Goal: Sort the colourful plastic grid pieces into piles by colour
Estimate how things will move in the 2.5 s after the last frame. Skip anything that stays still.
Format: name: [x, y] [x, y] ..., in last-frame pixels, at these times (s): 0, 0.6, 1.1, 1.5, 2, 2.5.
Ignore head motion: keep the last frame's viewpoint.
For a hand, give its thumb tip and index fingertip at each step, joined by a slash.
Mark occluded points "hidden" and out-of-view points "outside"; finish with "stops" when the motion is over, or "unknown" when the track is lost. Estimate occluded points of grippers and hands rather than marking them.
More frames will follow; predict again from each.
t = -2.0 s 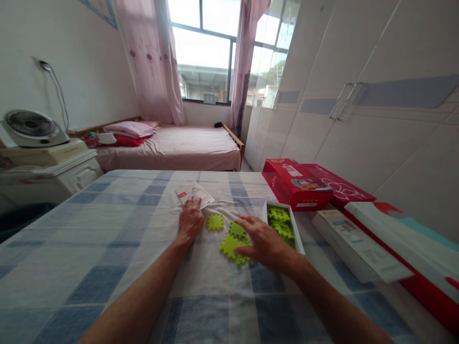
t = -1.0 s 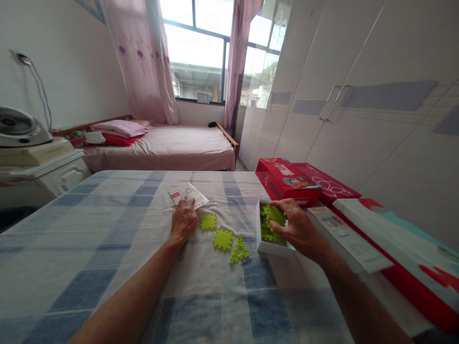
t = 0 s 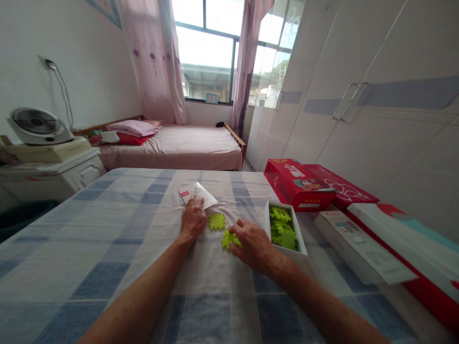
green square grid piece: [229, 240] [245, 225] hidden hidden hidden hidden
white lid with red logo: [197, 196] [197, 196] [197, 196] [197, 196] [197, 196] [217, 185]
bunch of green grid pieces: [282, 226] [282, 226] [282, 226] [282, 226] [282, 226] [294, 230]
left hand: [200, 210]/[202, 199] [201, 210]/[203, 198] [201, 210]/[203, 199] [201, 210]/[202, 198] [200, 206]/[202, 195] [216, 200]/[220, 188]
right hand: [235, 246]/[231, 237] [248, 233]/[244, 216] [234, 229]/[233, 215] [214, 230]/[215, 219] [291, 230]/[288, 222] [309, 240]/[296, 237]

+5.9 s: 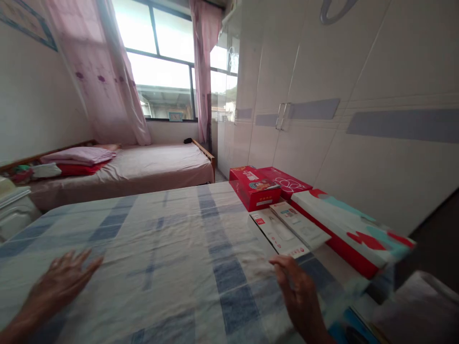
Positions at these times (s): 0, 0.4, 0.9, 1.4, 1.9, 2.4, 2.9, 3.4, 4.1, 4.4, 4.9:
small white box: [275, 245] [275, 245] [275, 245] [275, 245] [275, 245] [275, 245] [270, 242] [231, 251] [110, 256] [10, 285] [70, 266]
white lid with red logo: [278, 234] [281, 239] [281, 233] [277, 233] [276, 233] [275, 234] [272, 232] [244, 233] [183, 217] [184, 231] [183, 234]
bunch of green grid pieces: hidden hidden hidden hidden hidden hidden hidden hidden [118, 250] [39, 279] [83, 279]
right hand: [276, 269]/[267, 265] [309, 272]/[310, 258] [286, 265]/[286, 255] [291, 261]/[289, 255] [277, 262]/[287, 242] [277, 261]/[287, 237] [272, 253]/[287, 233] [242, 259]/[261, 229] [176, 240]/[175, 246] [177, 248]/[176, 263] [177, 253]/[178, 274]

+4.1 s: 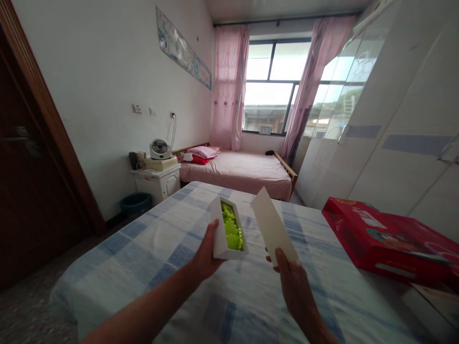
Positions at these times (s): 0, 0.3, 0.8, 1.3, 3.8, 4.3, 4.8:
small white box: [229, 230] [187, 217] [204, 222] [202, 210] [202, 190] stops
white lid with red logo: [274, 227] [270, 241] [269, 244] [256, 228] [207, 186] stops
small white box: [428, 312] hidden hidden hidden outside [391, 318] [334, 292]
white lid with QR codes: [443, 304] hidden hidden hidden outside [409, 307] [349, 279]
bunch of green grid pieces: [232, 228] [195, 220] [208, 234] stops
left hand: [220, 221]/[232, 223] [189, 210]/[192, 215] [202, 219]/[196, 209] [193, 210]/[203, 210] [205, 224]/[208, 220] [236, 268]/[246, 262] [255, 279]/[260, 266]
right hand: [278, 249]/[267, 252] [272, 256]/[262, 267] [272, 260]/[264, 279] [265, 260]/[261, 237] outside unknown

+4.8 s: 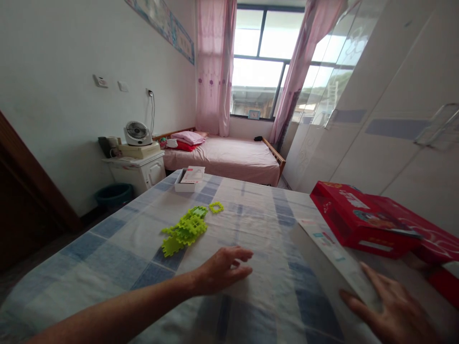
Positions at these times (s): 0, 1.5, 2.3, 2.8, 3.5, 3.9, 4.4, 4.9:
small white box: [326, 272] [185, 215] [186, 206] [170, 205] [193, 230] [206, 242] [227, 190] [217, 184]
white lid with QR codes: [341, 260] [244, 231] [244, 233] [241, 233] [214, 213] [208, 224] [229, 176] [216, 173]
bunch of yellow grid pieces: hidden [187, 243] [186, 241] [169, 226] stops
left hand: [251, 270]/[255, 255] [190, 210]/[180, 199] [185, 216]/[182, 189] [169, 203]/[162, 184] [190, 217]/[196, 212] [196, 220]/[209, 215] [165, 198]/[173, 201] [169, 200]/[178, 204]
right hand: [349, 285]/[361, 265] [246, 252]/[252, 236] [246, 255]/[251, 236] [245, 256]/[251, 237] [211, 242]/[232, 215] [224, 236]/[222, 224] [232, 188]/[230, 188] [221, 178]/[219, 184]

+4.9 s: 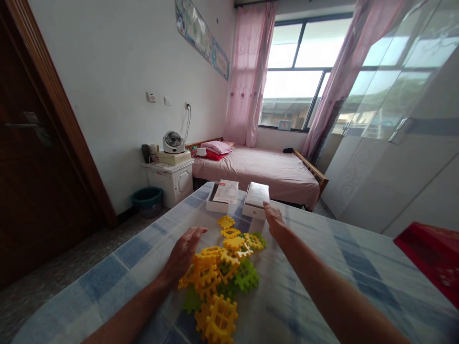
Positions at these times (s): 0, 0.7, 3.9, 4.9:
bunch of yellow grid pieces: [214, 274] [216, 272] [219, 287] [219, 287]
left hand: [202, 229]/[210, 231] [203, 229]/[212, 232] [341, 338]/[328, 304] [325, 304]/[305, 264]
right hand: [261, 201]/[257, 206] [223, 225]/[223, 231] outside unknown

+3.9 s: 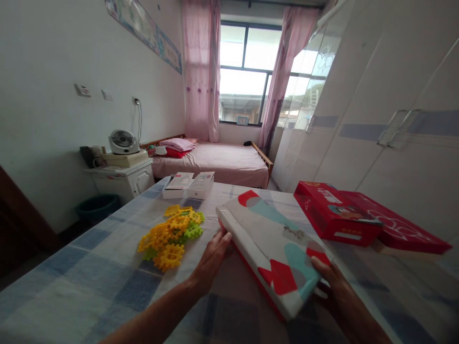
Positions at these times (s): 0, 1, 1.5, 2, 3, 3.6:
red box with white interior: [258, 274] [247, 250] hidden hidden [217, 192] [200, 192]
white, teal and red patterned lid: [271, 244] [283, 229] [326, 173] [257, 194] [260, 206] [260, 206]
bunch of orange grid pieces: hidden [247, 240] [247, 240] [237, 227] [218, 204] [186, 221]
left hand: [229, 232]/[234, 226] [226, 222]/[223, 209] unknown
right hand: [315, 254]/[311, 252] [329, 238]/[315, 226] [344, 200]/[342, 193] [271, 218]/[262, 211] [221, 190]/[237, 172] [194, 195]/[207, 170]

